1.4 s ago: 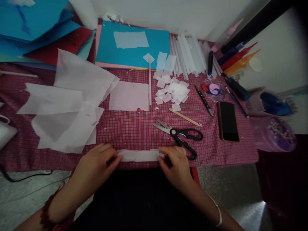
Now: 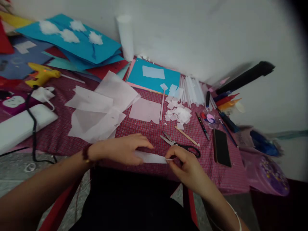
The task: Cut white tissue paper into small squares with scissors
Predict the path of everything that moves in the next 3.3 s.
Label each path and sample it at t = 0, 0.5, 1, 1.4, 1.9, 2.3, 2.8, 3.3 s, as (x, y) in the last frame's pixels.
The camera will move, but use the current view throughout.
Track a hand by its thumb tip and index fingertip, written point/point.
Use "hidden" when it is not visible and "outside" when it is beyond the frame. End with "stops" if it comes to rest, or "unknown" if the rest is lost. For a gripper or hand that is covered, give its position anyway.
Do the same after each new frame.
black-handled scissors: (175, 144) (175, 144) (175, 144) (179, 150) (181, 160) (174, 156) (164, 151) (162, 148)
white tissue paper piece: (151, 158) (151, 157) (132, 105) (131, 113) (131, 115) (132, 118) (142, 126) (139, 121)
left hand: (141, 160)/(154, 152) (157, 161)/(154, 165) (133, 104)/(139, 103) (127, 113)/(131, 109) (129, 110)/(131, 107) (130, 111)/(134, 109) (143, 128)/(145, 120) (141, 123)/(142, 112)
right hand: (170, 160)/(168, 162) (173, 145)/(171, 146) (190, 162)/(183, 148) (192, 163)/(184, 148) (198, 184)/(179, 159) unknown

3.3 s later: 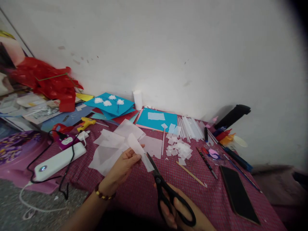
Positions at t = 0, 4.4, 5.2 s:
black-handled scissors: (159, 180) (157, 179) (168, 189)
white tissue paper piece: (141, 153) (148, 170) (137, 161)
left hand: (142, 155)/(144, 147) (152, 174)/(148, 188) (140, 163)/(140, 157)
right hand: (175, 200)/(159, 192) (170, 193)/(156, 194) (184, 208)/(175, 191)

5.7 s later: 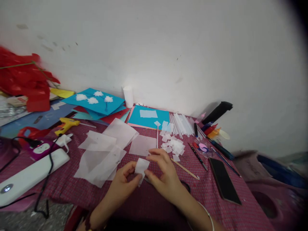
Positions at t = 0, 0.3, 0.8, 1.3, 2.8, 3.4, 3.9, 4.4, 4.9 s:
black-handled scissors: (185, 186) (185, 186) (185, 186) (185, 186) (185, 186) (170, 187) (189, 163) (187, 145) (186, 147)
white tissue paper piece: (141, 169) (139, 170) (138, 181) (140, 177) (139, 174) (133, 148) (162, 135) (168, 139) (170, 139)
narrow white tissue strip: hidden hidden hidden (144, 190) (157, 159) stops
left hand: (142, 175)/(144, 171) (141, 174)/(142, 171) (137, 166)/(141, 171) (142, 165)/(139, 171) (140, 176)/(139, 178) (133, 150)/(129, 151) (164, 136)/(159, 138) (169, 139)/(164, 142) (171, 136)/(170, 141)
right hand: (148, 171)/(146, 160) (145, 169)/(142, 168) (150, 174)/(141, 175) (154, 187)/(146, 190) (143, 166)/(145, 169) (188, 208)/(172, 187) (202, 186)/(182, 166) (195, 160)/(175, 152) (190, 160)/(175, 154)

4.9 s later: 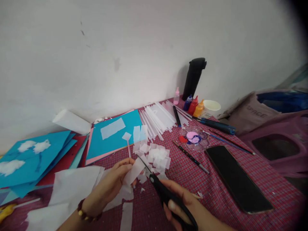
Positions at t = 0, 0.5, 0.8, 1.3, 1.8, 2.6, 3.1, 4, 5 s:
black-handled scissors: (155, 182) (158, 177) (158, 178) (158, 175) (157, 175) (157, 174) (154, 178) stops
white tissue paper piece: (135, 171) (134, 154) (138, 164) (143, 165) (142, 165) (141, 164) (136, 159) (142, 165) (142, 161)
left hand: (134, 166)/(136, 172) (135, 152)/(133, 157) (142, 162)/(141, 167) (146, 164)/(145, 168) (147, 163)/(147, 166) (140, 165)/(138, 169) (139, 157)/(137, 162) (144, 163)/(142, 166) (146, 160)/(142, 165)
right hand: (169, 204)/(155, 184) (177, 196)/(160, 195) (176, 199)/(156, 188) (175, 192)/(158, 183) (173, 190)/(158, 182) (169, 191)/(158, 185) (173, 197)/(159, 199) (170, 194)/(158, 184) (167, 195)/(157, 186)

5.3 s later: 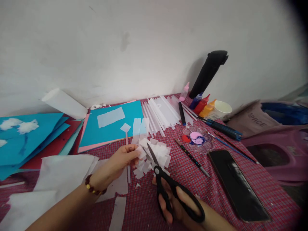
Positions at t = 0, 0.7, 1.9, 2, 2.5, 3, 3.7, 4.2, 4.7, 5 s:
black-handled scissors: (158, 173) (165, 191) (159, 203) (158, 203) (153, 188) (162, 174) (165, 167) (163, 174) (163, 174) (163, 170)
narrow white tissue strip: (118, 214) (118, 214) (109, 203) (110, 190) (131, 165) (139, 156) (137, 152) (140, 156) (142, 156) (143, 155)
left hand: (142, 155)/(142, 157) (94, 227)/(98, 230) outside/(104, 220) (100, 220)/(103, 214) (130, 177)/(136, 167) (144, 163)/(150, 151) (140, 153)/(135, 155) (146, 154)/(142, 157) (148, 154)/(145, 159) (150, 151)/(146, 157)
right hand: (178, 186)/(159, 190) (192, 206)/(159, 202) (181, 224)/(157, 214) outside/(156, 216) (176, 224)/(151, 189) (182, 194)/(160, 184) (183, 188)/(165, 180) (180, 197)/(158, 180) (177, 195)/(159, 181) (174, 188)/(161, 182)

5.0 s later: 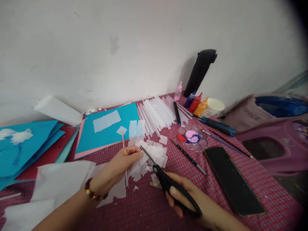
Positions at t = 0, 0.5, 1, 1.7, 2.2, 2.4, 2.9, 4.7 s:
black-handled scissors: (158, 172) (159, 171) (157, 174) (158, 168) (157, 171) (157, 170) (164, 169) outside
narrow white tissue strip: (140, 158) (134, 153) (138, 158) (139, 154) (143, 153) (143, 152) hidden hidden
left hand: (145, 154)/(142, 160) (136, 150)/(133, 155) (142, 156)/(138, 162) (138, 157)/(134, 161) (143, 154)/(140, 159) (143, 153)/(141, 158) (135, 154)/(144, 148) outside
right hand: (169, 190)/(157, 184) (176, 190)/(159, 184) (172, 195)/(155, 185) (171, 185)/(159, 180) (173, 193)/(157, 180) (171, 189)/(157, 179) (187, 179)/(162, 183) outside

